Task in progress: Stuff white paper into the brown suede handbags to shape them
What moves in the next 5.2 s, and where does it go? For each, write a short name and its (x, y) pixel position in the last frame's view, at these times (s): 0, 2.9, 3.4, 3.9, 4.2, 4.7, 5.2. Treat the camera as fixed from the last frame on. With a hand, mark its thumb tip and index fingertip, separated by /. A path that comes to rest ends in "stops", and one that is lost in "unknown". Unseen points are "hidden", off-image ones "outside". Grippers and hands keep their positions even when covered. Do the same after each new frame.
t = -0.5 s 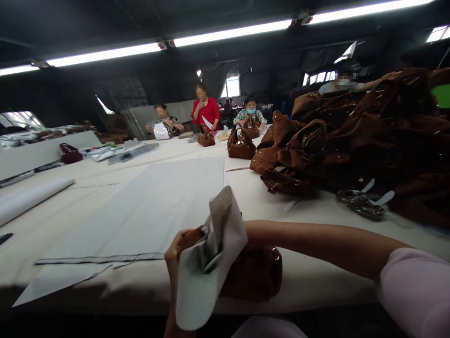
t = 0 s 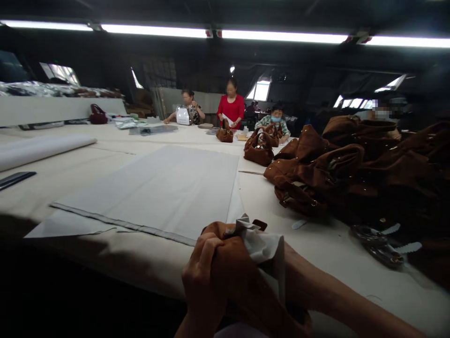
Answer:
brown suede handbag: (240, 282) (245, 321) (250, 325) (260, 313) (240, 314) (236, 315) outside
left hand: (220, 249)/(225, 245) (214, 263)/(221, 254) (215, 273)/(220, 259) (238, 300)/(231, 273) outside/(259, 304) outside/(277, 320) outside

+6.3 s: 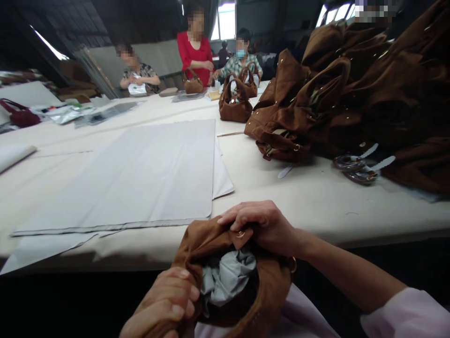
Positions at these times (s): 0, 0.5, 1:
brown suede handbag: (233, 280) (233, 210) (234, 185)
crumpled white stuffing paper: (228, 275) (216, 217) (235, 162)
left hand: (164, 332)/(174, 314) (181, 198)/(186, 200) (221, 157)/(220, 159)
right hand: (236, 229)/(237, 238) (256, 177)/(249, 174) (259, 174)/(254, 182)

